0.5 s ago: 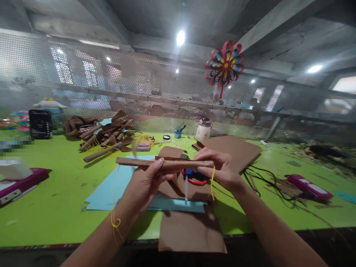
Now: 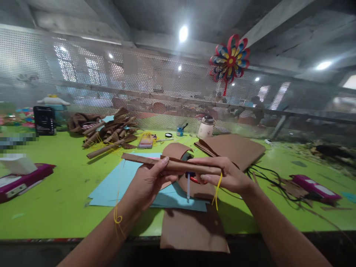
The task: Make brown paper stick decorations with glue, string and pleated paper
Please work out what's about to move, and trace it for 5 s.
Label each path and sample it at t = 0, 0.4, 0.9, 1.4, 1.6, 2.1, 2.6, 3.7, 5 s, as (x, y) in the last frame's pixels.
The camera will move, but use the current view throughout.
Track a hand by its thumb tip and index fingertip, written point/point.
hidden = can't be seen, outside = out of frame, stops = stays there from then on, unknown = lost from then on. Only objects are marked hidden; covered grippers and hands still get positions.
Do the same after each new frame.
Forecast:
rolled brown paper stick with yellow string: (172, 164) (173, 165) (173, 166) (173, 166) (172, 166) (163, 162) (158, 163) (150, 162) (173, 149)
left hand: (171, 162)/(174, 161) (172, 162)/(178, 164) (172, 162)/(178, 164) (171, 163)/(175, 165) (170, 162)/(175, 162) (177, 170)/(180, 160) (176, 167)/(181, 161) (167, 166)/(172, 160) unknown
right hand: (204, 181)/(191, 161) (203, 182)/(190, 163) (204, 183)/(189, 167) (201, 183)/(188, 166) (201, 181)/(189, 165) (199, 175)/(185, 163) (198, 172)/(196, 164) (206, 169)/(205, 163) (197, 164)/(196, 160)

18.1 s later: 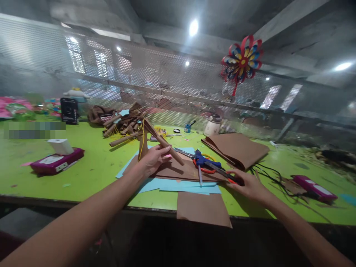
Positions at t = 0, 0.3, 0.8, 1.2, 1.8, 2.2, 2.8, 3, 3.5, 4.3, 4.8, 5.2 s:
rolled brown paper stick with yellow string: (163, 142) (168, 145) (170, 149) (179, 149) (177, 156) (177, 157) (178, 154) stops
blue hot glue gun: (206, 162) (206, 162) (201, 159) (202, 157) (204, 143) (204, 145) (205, 145) (205, 145) stops
black and red heating tongs: (227, 175) (221, 153) (207, 144) (207, 144) hidden hidden hidden hidden hidden hidden hidden hidden
left hand: (171, 149)/(170, 147) (174, 152)/(175, 148) (178, 156)/(178, 154) (182, 152)/(183, 149) (180, 157)/(182, 154) (180, 158)/(183, 154) (181, 158)/(184, 152) stops
right hand: (230, 183)/(226, 172) (227, 163)/(226, 159) (206, 163)/(204, 160) (208, 162)/(205, 160) (209, 150)/(200, 149) (211, 152)/(203, 154) (210, 151)/(207, 158) (210, 152)/(207, 159) (211, 152)/(209, 159) (213, 153)/(211, 160) (212, 151)/(209, 158) (212, 154)/(209, 162)

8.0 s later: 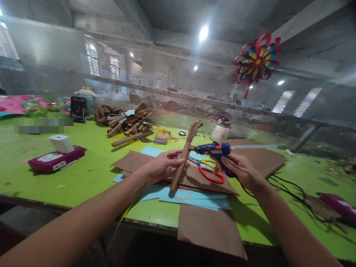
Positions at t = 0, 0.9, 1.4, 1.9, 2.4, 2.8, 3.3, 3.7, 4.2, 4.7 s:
rolled brown paper stick with yellow string: (184, 158) (182, 159) (182, 157) (187, 158) (190, 166) (193, 169) (194, 170) (193, 169) (193, 168) (194, 165)
blue hot glue gun: (217, 151) (214, 158) (215, 162) (216, 174) (216, 174) hidden hidden hidden hidden hidden
left hand: (184, 163)/(188, 152) (183, 162)/(187, 152) (184, 160)/(184, 149) (183, 166)/(189, 149) (184, 175)/(194, 156) (185, 176)/(196, 160) (186, 177)/(197, 160) (185, 176)/(196, 158) (186, 176)/(198, 159) (187, 172)/(196, 156)
right hand: (224, 161)/(221, 169) (221, 167)/(218, 176) (217, 168)/(216, 148) (211, 156)/(204, 153) (193, 169)/(189, 166) (199, 171)/(197, 167) (200, 167)/(199, 167) (202, 166)/(198, 166) (201, 165)/(194, 164) (195, 164)/(190, 164)

